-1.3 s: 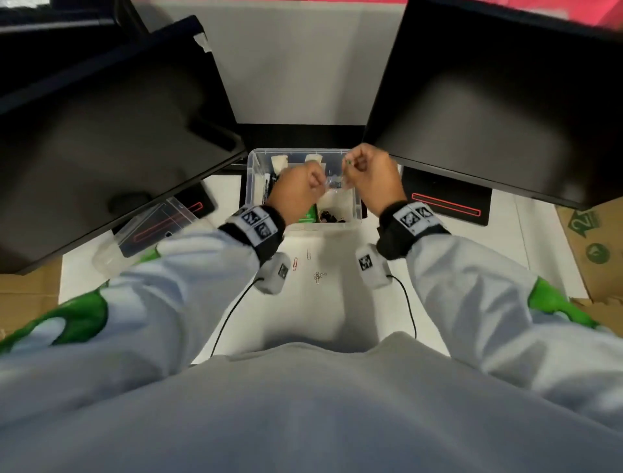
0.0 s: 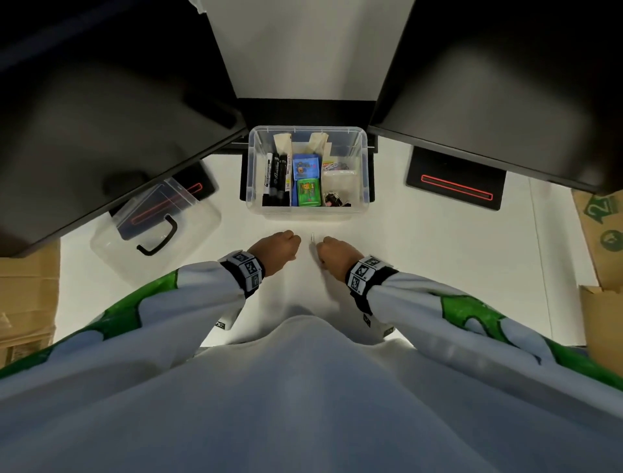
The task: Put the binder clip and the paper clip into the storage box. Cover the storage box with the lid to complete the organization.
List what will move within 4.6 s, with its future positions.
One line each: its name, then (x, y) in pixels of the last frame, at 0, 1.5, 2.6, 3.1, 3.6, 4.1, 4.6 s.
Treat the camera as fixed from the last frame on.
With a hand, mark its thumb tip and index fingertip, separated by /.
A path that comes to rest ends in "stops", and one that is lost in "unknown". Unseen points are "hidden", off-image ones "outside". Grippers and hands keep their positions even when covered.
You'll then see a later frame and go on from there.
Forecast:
clear plastic storage box: (308, 171) (308, 171) (303, 227) (298, 227) (299, 233) (299, 233) (305, 239)
clear lid with black handle: (156, 232) (156, 232) (156, 232) (156, 232) (169, 212) (282, 203) (306, 220)
left hand: (288, 253)/(285, 254) (322, 137)/(335, 141) (235, 199)/(225, 205) (205, 246)/(202, 228) (208, 226)/(195, 204) (302, 249)/(321, 235) (267, 211)/(239, 186)
right hand: (328, 259)/(324, 255) (356, 154)/(350, 159) (354, 227)/(364, 211) (358, 228)/(363, 216) (358, 228)/(368, 213) (326, 181)/(335, 171) (363, 219)/(373, 213)

